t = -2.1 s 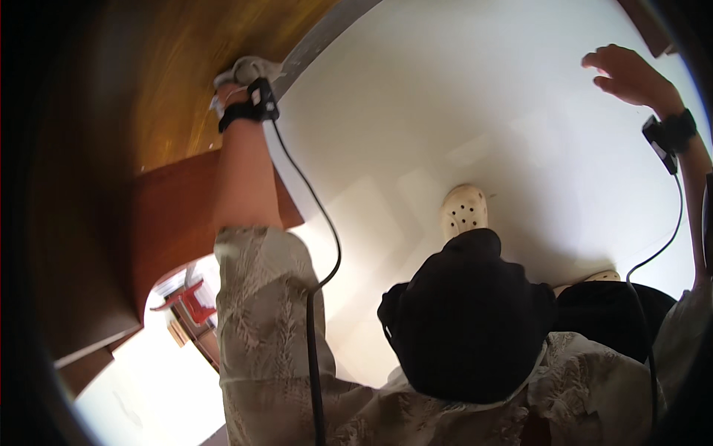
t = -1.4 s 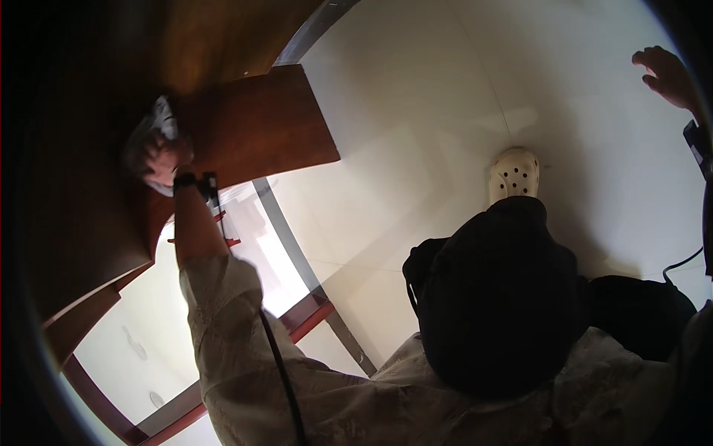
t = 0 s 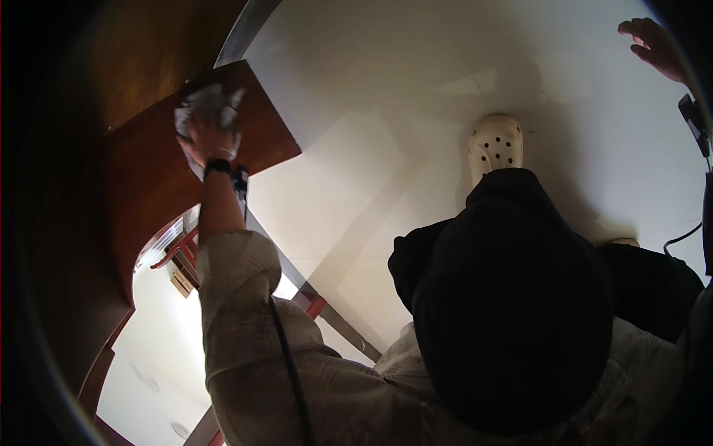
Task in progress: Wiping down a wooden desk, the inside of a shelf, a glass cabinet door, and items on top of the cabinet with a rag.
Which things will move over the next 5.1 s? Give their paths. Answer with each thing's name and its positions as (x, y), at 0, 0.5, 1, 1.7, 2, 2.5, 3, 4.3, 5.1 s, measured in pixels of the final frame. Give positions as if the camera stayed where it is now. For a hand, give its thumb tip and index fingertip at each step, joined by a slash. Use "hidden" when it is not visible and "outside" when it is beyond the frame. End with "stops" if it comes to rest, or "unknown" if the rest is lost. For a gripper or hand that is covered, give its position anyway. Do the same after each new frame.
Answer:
gray rag: (209, 111) (275, 151) (388, 11) hidden hidden hidden hidden hidden hidden
left hand: (227, 125)/(212, 107) (282, 168)/(280, 157) (360, 17)/outside unknown
right hand: (642, 44)/(623, 24) (657, 56)/(643, 37) (649, 39)/(635, 17) unknown

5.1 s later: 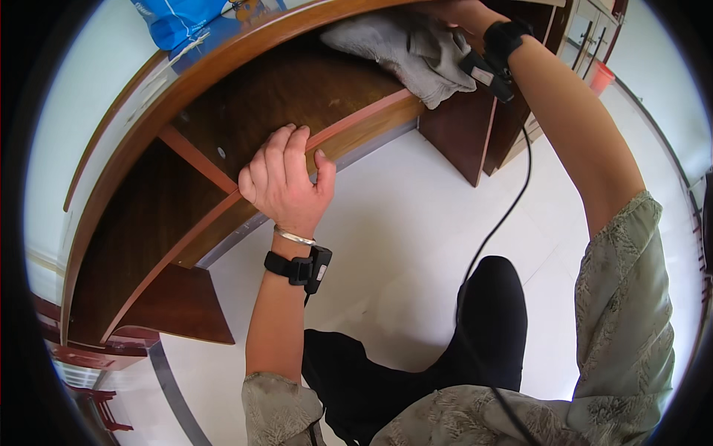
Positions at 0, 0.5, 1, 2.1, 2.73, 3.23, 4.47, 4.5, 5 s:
gray rag: (410, 54) (397, 56) (459, 29) hidden (420, 229) (444, 207) hidden hidden (313, 199)
left hand: (313, 149)/(303, 127) (164, 220)/(153, 203) (133, 268)/(120, 261) (129, 251)/(124, 249) stops
right hand: (419, 16)/(413, 1) (387, 77)/(373, 46) (436, 25)/(426, 17) (252, 63)/(244, 52) (417, 222)/(386, 229) (448, 187)/(438, 180) (379, 46)/(367, 34) (367, 49)/(351, 39) (314, 254)/(262, 265)

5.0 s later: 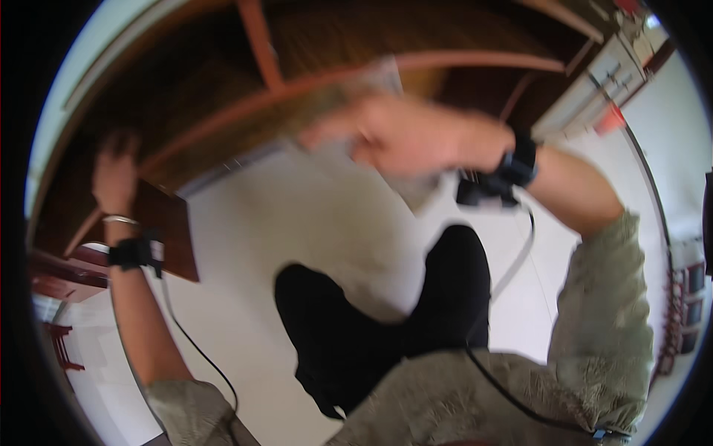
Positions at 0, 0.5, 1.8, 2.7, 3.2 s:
gray rag: (379, 95) (142, 86) (203, 71) (236, 67) (140, 103)
left hand: (126, 149)/(127, 128) (132, 127)/(125, 113) (222, 38)/(209, 31) (262, 52)/(255, 45) (153, 87)/(153, 69)
right hand: (359, 145)/(306, 141) (178, 128)/(138, 134) (409, 26)/(412, 14) (428, 25)/(427, 14) (443, 26)/(447, 16)

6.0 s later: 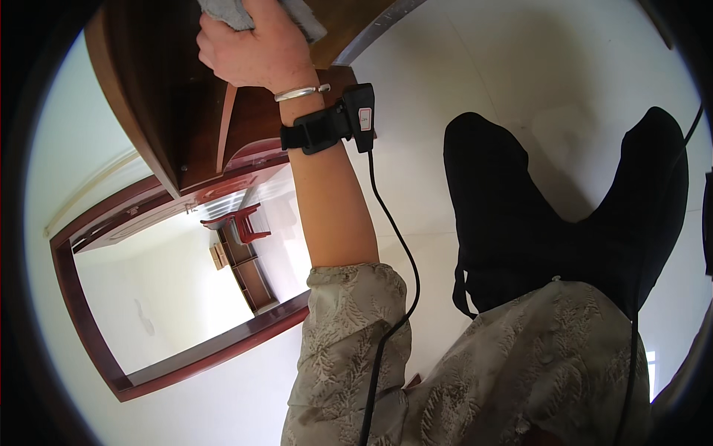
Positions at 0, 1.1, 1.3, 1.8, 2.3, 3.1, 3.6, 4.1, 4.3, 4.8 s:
gray rag: (254, 11) (254, 71) (195, 99) (269, 14) hidden hidden hidden hidden hidden hidden
left hand: outside/(220, 7) (287, 105)/(258, 104) (196, 110)/(194, 101) (274, 12)/(246, 11) unknown

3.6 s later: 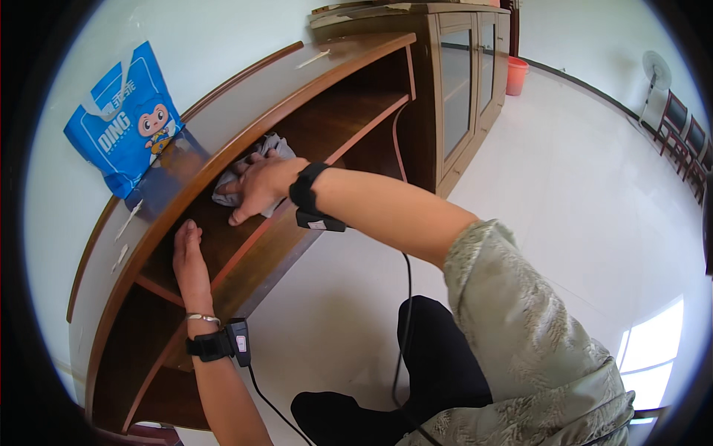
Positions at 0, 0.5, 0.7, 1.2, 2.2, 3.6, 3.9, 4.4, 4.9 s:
gray rag: (252, 173) (340, 100) (342, 98) (420, 111) (356, 109) (216, 224) (347, 107) (317, 143) (121, 274)
left hand: (191, 222)/(193, 219) (233, 197)/(228, 194) (206, 236)/(201, 234) (220, 233)/(212, 230) (225, 231)/(215, 229) (187, 224)/(174, 217) (200, 268)/(183, 248) (98, 302)/(96, 292) (103, 315)/(92, 306)
right hand: (231, 210)/(220, 185) (343, 102)/(334, 88) (324, 107)/(328, 93) (411, 91)/(413, 89) (351, 121)/(341, 112) (219, 250)/(205, 233) (346, 117)/(340, 101) (329, 146)/(318, 123) (125, 288)/(113, 303)

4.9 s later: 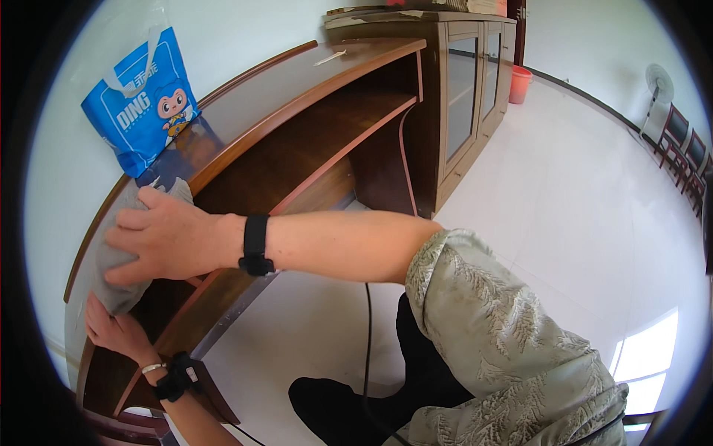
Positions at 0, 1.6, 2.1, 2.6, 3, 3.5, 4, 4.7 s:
gray rag: (134, 248) (320, 306) (361, 325) (357, 346) (415, 369) (581, 317) (650, 284) (581, 147)
right hand: (136, 262)/(122, 276) (329, 297)/(316, 286) (368, 319)/(360, 313) (363, 342)/(357, 336) (418, 357)/(416, 353) (589, 305)/(577, 301) (659, 274)/(650, 267) (586, 141)/(580, 143)

